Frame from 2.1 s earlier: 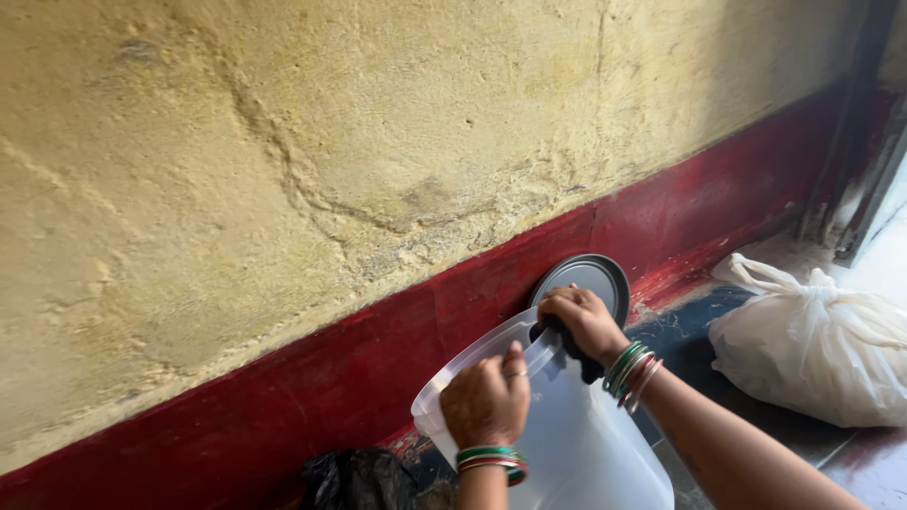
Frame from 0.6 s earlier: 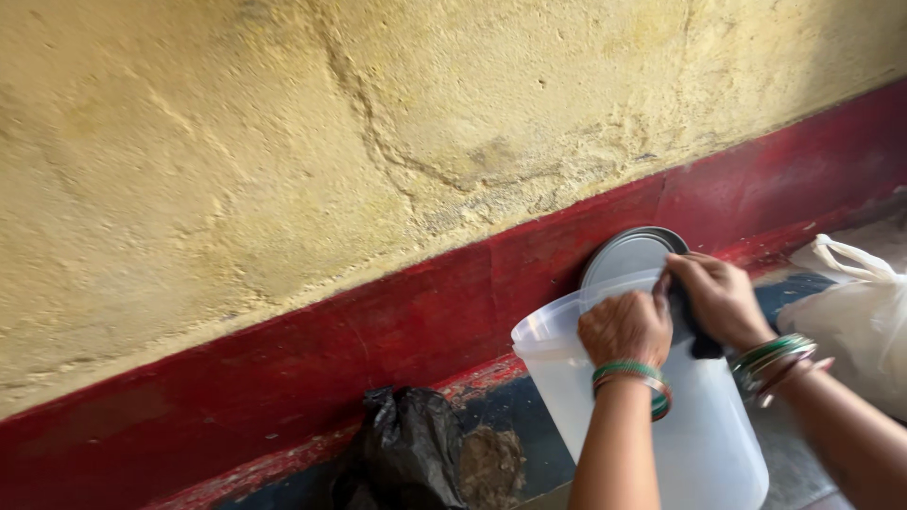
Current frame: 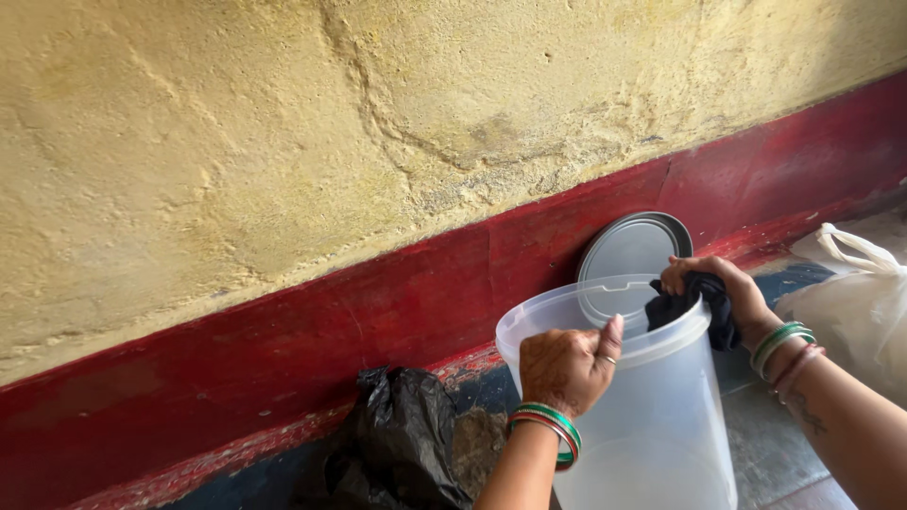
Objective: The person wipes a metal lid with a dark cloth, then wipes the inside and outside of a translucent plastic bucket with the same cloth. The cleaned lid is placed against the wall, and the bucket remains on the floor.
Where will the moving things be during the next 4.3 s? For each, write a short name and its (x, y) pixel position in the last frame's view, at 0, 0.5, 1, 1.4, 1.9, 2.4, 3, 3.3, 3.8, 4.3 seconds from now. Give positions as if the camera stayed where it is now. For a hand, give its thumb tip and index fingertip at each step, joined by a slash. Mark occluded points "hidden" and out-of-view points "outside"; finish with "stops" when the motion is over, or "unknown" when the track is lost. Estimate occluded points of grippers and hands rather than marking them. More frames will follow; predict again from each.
translucent plastic bucket: (631, 411) (628, 387) (633, 411) (634, 393) (640, 404) (649, 394) (638, 398) (642, 386) (624, 397) (642, 376)
dark cloth: (697, 305) (712, 314) (689, 317) (721, 341) (721, 310) (689, 341) (692, 316) (694, 330) (677, 300) (692, 320)
left hand: (620, 316)/(600, 360) (674, 264)/(672, 299) (619, 327)/(602, 372) (677, 273)/(675, 310) (642, 305)/(620, 347) (656, 268)/(642, 316) (611, 315)/(608, 360) (657, 281)/(652, 320) (589, 311)/(587, 357) (652, 277)/(650, 317)
right hand: (695, 255)/(684, 287) (686, 249)/(675, 256) (699, 274)/(693, 300) (681, 255)/(677, 276) (725, 254)/(711, 290) (641, 260)/(638, 268) (678, 267)/(670, 292) (665, 266)/(652, 276) (668, 251)/(663, 284) (662, 263)/(654, 269)

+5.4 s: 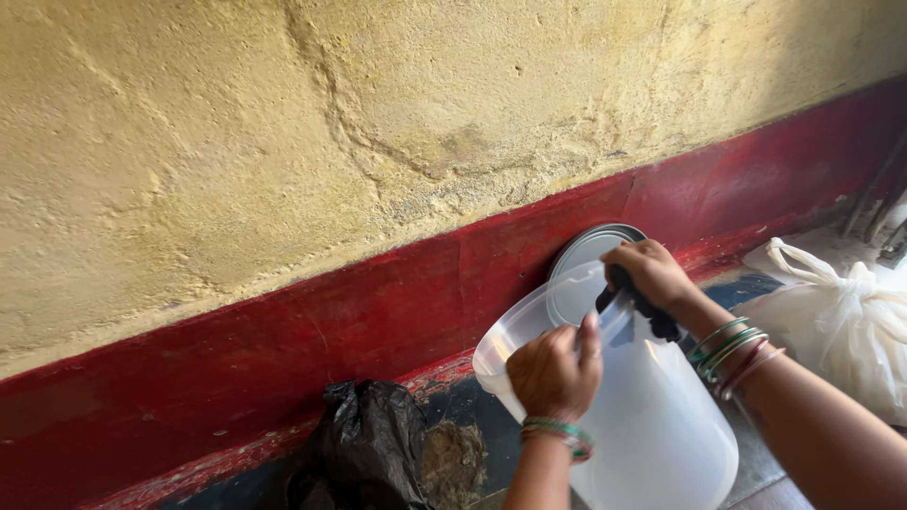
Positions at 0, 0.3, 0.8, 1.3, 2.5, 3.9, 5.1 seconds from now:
translucent plastic bucket: (621, 397) (621, 414) (661, 401) (642, 404) (630, 410) (608, 408) (583, 426)
dark cloth: (641, 300) (653, 319) (695, 317) (683, 329) (674, 377) (665, 321) (666, 360)
left hand: (586, 314)/(583, 353) (567, 335)/(569, 366) (668, 322)/(659, 352) (613, 333)/(613, 369) (670, 292)/(634, 353) (594, 315)/(589, 356) (592, 328)/(568, 373)
right hand: (610, 252)/(610, 277) (623, 270)/(623, 295) (689, 273)/(682, 296) (669, 285)/(666, 307) (626, 288)/(621, 298) (642, 270)/(638, 303) (641, 301)/(639, 330)

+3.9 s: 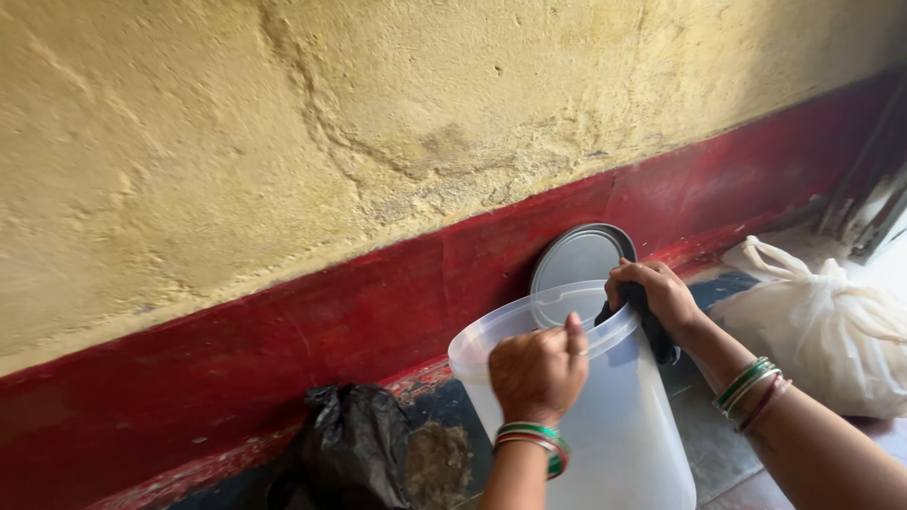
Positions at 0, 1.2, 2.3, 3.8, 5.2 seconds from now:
translucent plastic bucket: (588, 408) (563, 427) (582, 399) (573, 379) (595, 377)
dark cloth: (645, 317) (646, 356) (587, 276) (600, 333) (633, 347)
left hand: (572, 315)/(569, 356) (571, 328)/(547, 373) (557, 314)/(549, 354) (552, 318)/(548, 345) (581, 302)/(567, 330)
right hand: (621, 266)/(618, 299) (621, 297)/(619, 326) (625, 304)/(636, 310) (575, 290)/(558, 307) (602, 293)/(585, 309)

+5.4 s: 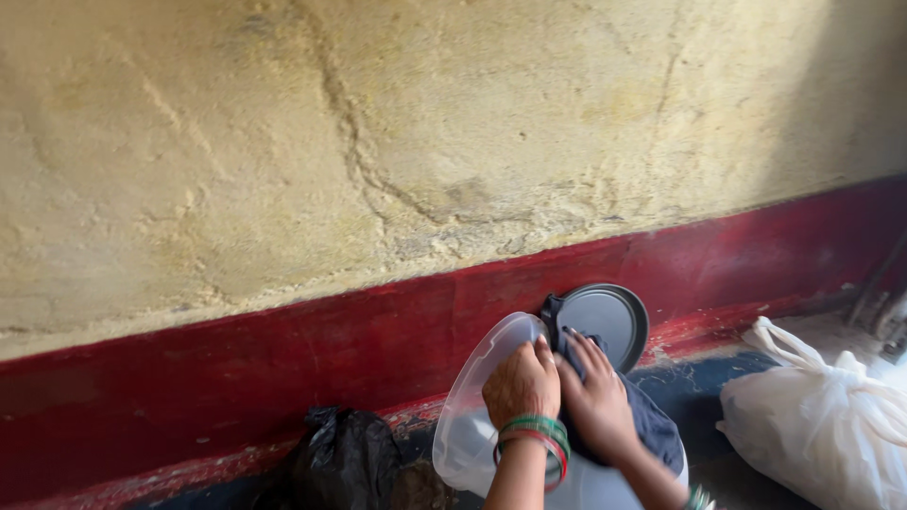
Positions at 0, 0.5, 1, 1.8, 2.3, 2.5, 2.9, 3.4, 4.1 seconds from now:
translucent plastic bucket: (553, 432) (529, 403) (554, 427) (579, 409) (587, 431) (561, 414) (579, 417) (605, 437) (574, 414)
dark cloth: (638, 411) (621, 404) (611, 394) (658, 392) (660, 423) (663, 408) (673, 436) (685, 406) (647, 392)
left hand: (541, 337)/(535, 362) (513, 318)/(506, 344) (576, 362)/(566, 387) (615, 343)/(605, 368) (619, 347)/(601, 373) (607, 314)/(596, 342) (594, 320)/(580, 343) (658, 367)/(638, 393) (607, 318)/(601, 338)
right hand: (557, 369)/(563, 338) (620, 377)/(624, 364) (597, 349)/(585, 344) (623, 334)/(603, 345) (640, 362)/(625, 368) (610, 357)/(625, 327) (659, 377)/(644, 380) (657, 348)/(639, 357) (619, 332)/(616, 321)

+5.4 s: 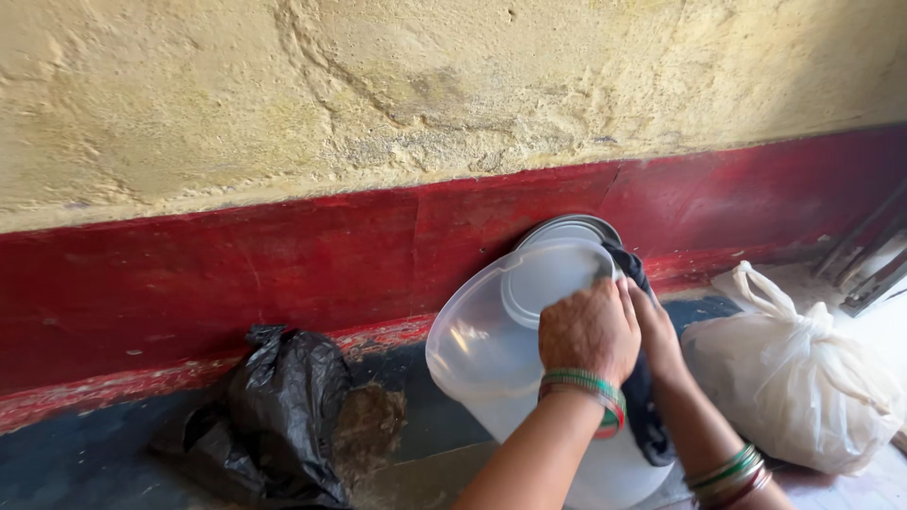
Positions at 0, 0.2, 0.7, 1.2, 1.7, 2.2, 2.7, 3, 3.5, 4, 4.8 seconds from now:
translucent plastic bucket: (553, 375) (557, 388) (524, 420) (535, 370) (550, 376) (537, 387) (544, 379) (578, 401) (512, 369) (530, 367) (533, 380)
dark cloth: (641, 371) (658, 383) (613, 421) (645, 397) (638, 366) (647, 387) (642, 415) (680, 416) (638, 394) (648, 364) (655, 385)
left hand: (625, 280)/(613, 309) (630, 320)/(609, 344) (598, 297)/(569, 312) (588, 281)/(571, 290) (567, 307)/(544, 319) (576, 286)/(561, 301) (584, 284)/(562, 295) (626, 347)/(596, 352) (563, 261)/(546, 277) (584, 277)/(569, 295) (569, 270)/(553, 292)
right hand: (634, 287)/(619, 272) (634, 296)/(606, 300) (612, 370)/(597, 360) (579, 361)/(613, 317) (605, 282)/(587, 307) (584, 316)/(603, 291) (659, 358)/(656, 351) (654, 336)/(634, 343) (561, 403)/(591, 357) (585, 332)/(602, 292) (586, 353)/(594, 306)

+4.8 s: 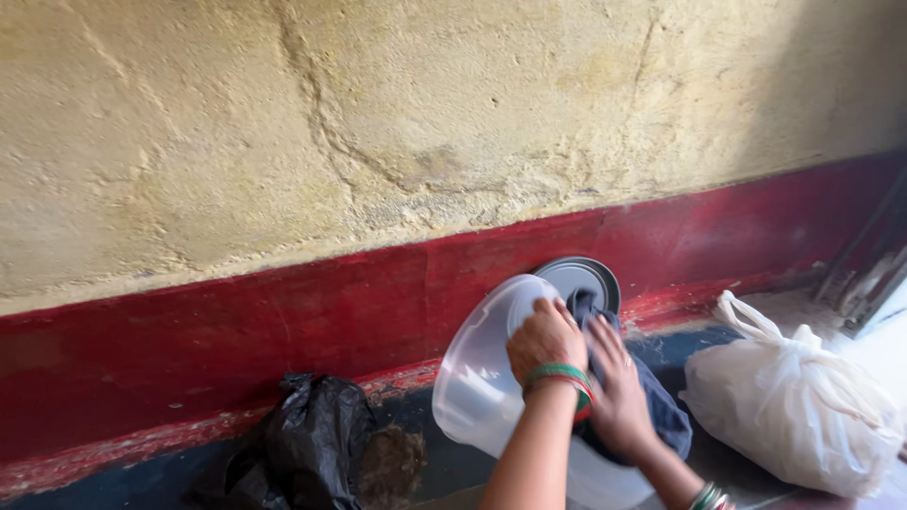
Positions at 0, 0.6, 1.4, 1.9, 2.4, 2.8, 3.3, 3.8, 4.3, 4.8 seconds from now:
translucent plastic bucket: (539, 397) (560, 390) (543, 382) (541, 376) (567, 393) (556, 389) (549, 394) (551, 384) (561, 401) (542, 392)
dark cloth: (645, 394) (667, 429) (649, 418) (624, 392) (672, 421) (642, 424) (649, 415) (644, 370) (654, 418) (637, 410)
left hand: (560, 298)/(549, 319) (584, 323)/(564, 338) (584, 296)/(571, 313) (586, 306)/(574, 322) (599, 321)/(581, 336) (605, 305)/(591, 320) (581, 308)/(570, 323) (589, 324)/(578, 340) (572, 318)/(558, 333) (560, 303)/(553, 321)
right hand: (583, 370)/(586, 329) (657, 369)/(639, 374) (573, 418)/(596, 377) (603, 316)/(598, 303) (647, 346)/(626, 346) (654, 392)/(664, 379) (565, 406)/(605, 357) (604, 297)/(586, 312) (656, 366)/(650, 372) (552, 406)/(580, 364)

